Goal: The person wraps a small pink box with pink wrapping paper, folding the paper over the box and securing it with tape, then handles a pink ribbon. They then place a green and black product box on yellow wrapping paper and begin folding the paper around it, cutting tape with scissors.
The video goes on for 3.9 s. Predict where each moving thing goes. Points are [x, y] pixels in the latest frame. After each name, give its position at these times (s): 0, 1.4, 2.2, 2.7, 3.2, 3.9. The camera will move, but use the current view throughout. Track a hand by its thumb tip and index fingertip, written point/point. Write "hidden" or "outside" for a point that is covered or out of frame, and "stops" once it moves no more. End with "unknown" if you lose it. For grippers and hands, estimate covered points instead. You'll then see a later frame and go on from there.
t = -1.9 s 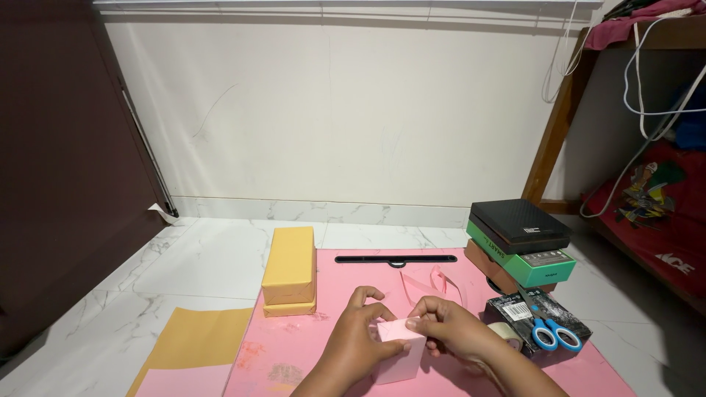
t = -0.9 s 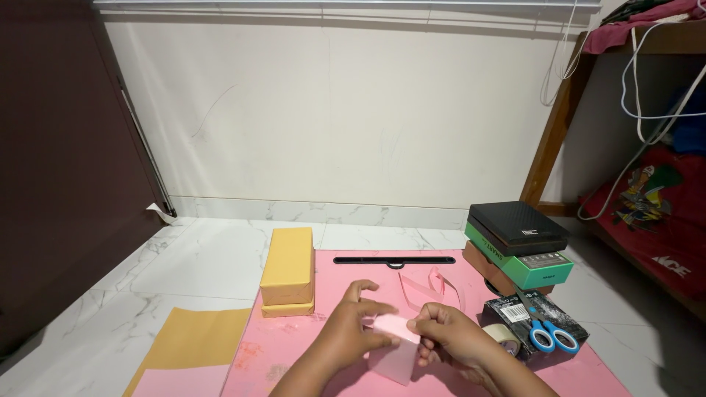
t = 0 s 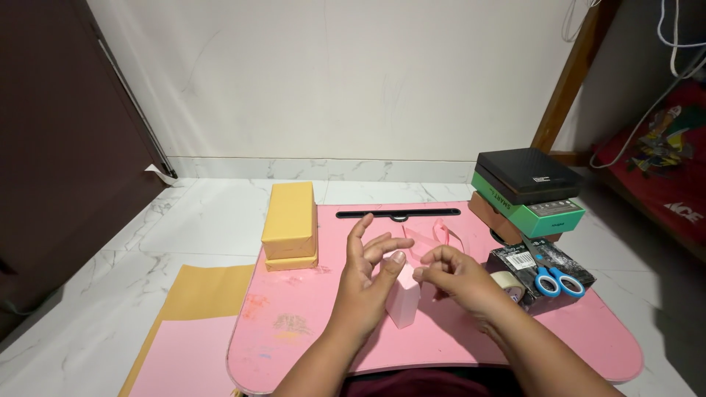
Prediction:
small pink wrapped box: [402, 293] [416, 286] [435, 297] [435, 298] [436, 298] [428, 301]
small piece of clear tape: hidden [448, 267] [445, 277] [442, 280] [439, 281] hidden
left hand: [403, 253]/[371, 214] [434, 318]/[416, 262] [445, 330]/[433, 269] stops
right hand: [416, 272]/[421, 265] [450, 254]/[451, 264] [444, 276]/[450, 275] [441, 278]/[446, 273] [439, 279]/[447, 270] [416, 275]/[431, 277]

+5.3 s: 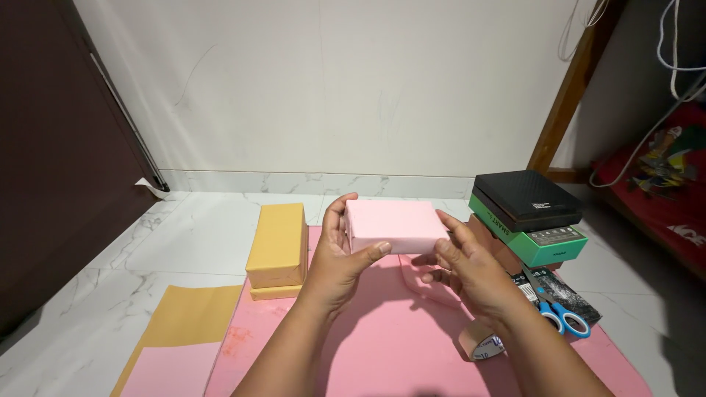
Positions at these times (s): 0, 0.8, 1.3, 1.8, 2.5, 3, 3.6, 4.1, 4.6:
small pink wrapped box: [395, 225] [411, 230] [427, 246] [416, 259] [416, 247] [449, 251] [447, 256] [442, 261] [449, 260]
left hand: [387, 247]/[357, 195] [385, 251]/[360, 202] [397, 276]/[392, 243] [401, 281]/[402, 245] [405, 275]/[395, 244] [402, 275]/[397, 240] [401, 279]/[396, 238] [406, 287]/[409, 255] [415, 289]/[414, 259]
right hand: [438, 241]/[436, 216] [448, 249]/[455, 210] [458, 250]/[457, 219] [432, 283]/[428, 241] [438, 277]/[440, 240] [476, 271]/[481, 232] [473, 276]/[474, 242] [473, 280]/[482, 224] [458, 285]/[457, 239]

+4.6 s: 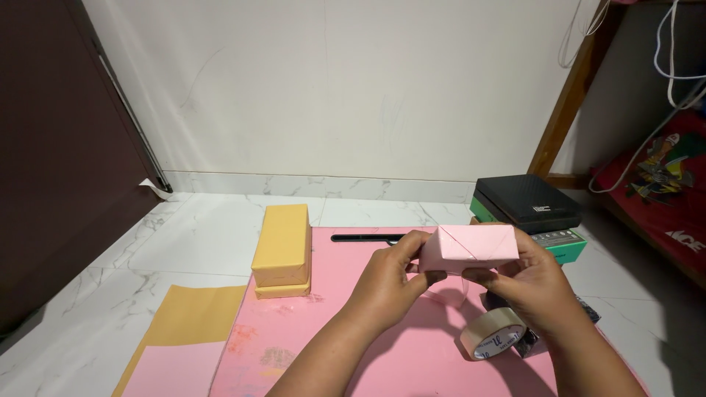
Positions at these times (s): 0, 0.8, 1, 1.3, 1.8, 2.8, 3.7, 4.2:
small pink wrapped box: [470, 248] [467, 247] [468, 242] [469, 243] [467, 261] [460, 251] stops
left hand: [441, 273]/[439, 247] [434, 264]/[433, 225] [428, 260]/[422, 222] [427, 259]/[420, 223] [429, 252]/[419, 228] [422, 271]/[415, 235] [422, 255]/[411, 223] [420, 260]/[414, 232]
right hand: [477, 271]/[475, 231] [486, 269]/[487, 226] [499, 268]/[499, 228] [503, 264]/[503, 229] [508, 237]/[497, 239] [504, 253]/[497, 225] [505, 254]/[500, 219] [507, 247]/[503, 221]

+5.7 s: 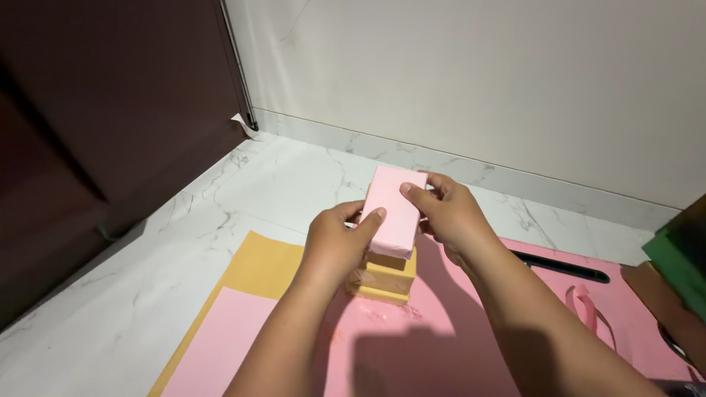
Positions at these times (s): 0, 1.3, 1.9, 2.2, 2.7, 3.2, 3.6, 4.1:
small pink wrapped box: [393, 211] [381, 220] [366, 208] stops
yellow wrapping paper sheet: [259, 270] [259, 270] [259, 270] [259, 270] [259, 270] [281, 268] stops
left hand: [383, 212]/[377, 210] [376, 225]/[361, 217] [248, 272]/[244, 260] [192, 356]/[182, 355] [282, 364]/[274, 359] outside/[287, 389] outside [267, 366]/[261, 373]
right hand: [405, 188]/[410, 180] [390, 208]/[410, 198] [405, 191]/[419, 161] [360, 238]/[355, 218] [331, 267]/[327, 259] [299, 370]/[301, 369] [292, 362]/[291, 361] [275, 364]/[273, 362]

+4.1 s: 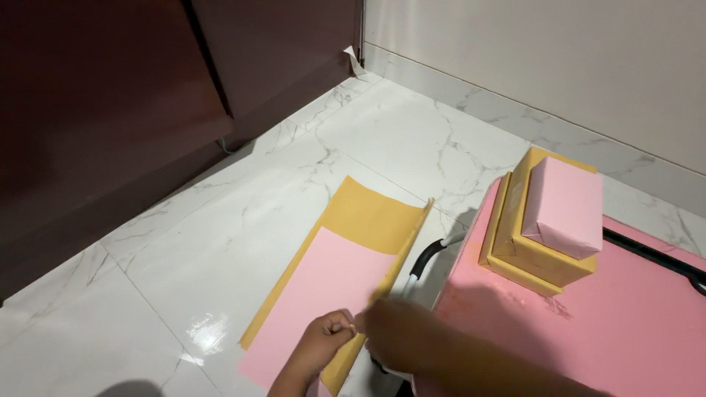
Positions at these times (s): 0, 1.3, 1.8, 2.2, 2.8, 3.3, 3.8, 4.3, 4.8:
yellow wrapping paper sheet: [366, 232] [363, 252] [366, 255] [360, 252] [369, 297] [454, 241] [655, 331] [650, 371] [607, 351]
left hand: [354, 332]/[348, 337] [340, 318]/[348, 325] [337, 313]/[340, 317] [333, 304]/[329, 305] [466, 380]/[460, 378] [388, 284]/[325, 218] [509, 333]/[504, 284] [530, 335]/[522, 298] [504, 337]/[497, 293]
right hand: [375, 341]/[372, 337] [346, 323]/[349, 324] [363, 349]/[365, 351] [359, 358]/[363, 336] [456, 331]/[430, 308] [629, 344]/[587, 294] outside outside outside

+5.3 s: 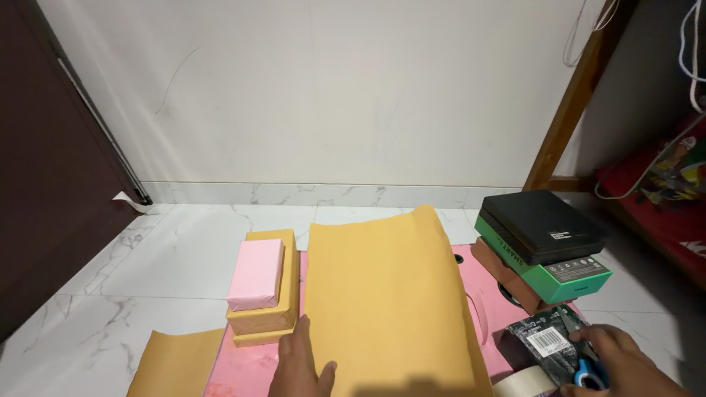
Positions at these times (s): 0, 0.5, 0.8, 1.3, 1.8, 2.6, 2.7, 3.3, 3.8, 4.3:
yellow wrapping paper sheet: [388, 309] [386, 308] [387, 300] [381, 250] stops
blue-handled scissors: [585, 362] [604, 372] [605, 370] [610, 365] [610, 365] [610, 365] [610, 365] [610, 365] [610, 365] hidden
black patterned box with barcode: [549, 345] [568, 349] [571, 351] stops
flat black square box: [541, 224] [541, 224] [541, 224] [541, 224] [541, 224] [527, 220] [527, 220] [528, 225] [520, 188] [506, 199]
green and black product box: [554, 273] [554, 273] [554, 273] [554, 273] [554, 273] [554, 273] [554, 273] [554, 273] [554, 273] [534, 262]
left hand: [332, 364]/[303, 310] [394, 378]/[385, 346] [395, 360]/[386, 332] [411, 387]/[384, 313] [494, 306]/[479, 247] [526, 236]/[478, 208] [521, 238]/[477, 208] [520, 235]/[507, 232] [506, 193]/[489, 197] [492, 200]/[487, 203]
right hand: [569, 387]/[578, 340] [586, 379]/[600, 342] [593, 357]/[598, 335] [586, 351]/[620, 299] [582, 314]/[628, 267] [579, 220]/[591, 211] [575, 223]/[586, 213] [563, 236]/[574, 223] [583, 216]/[577, 223] [531, 286]/[555, 241]

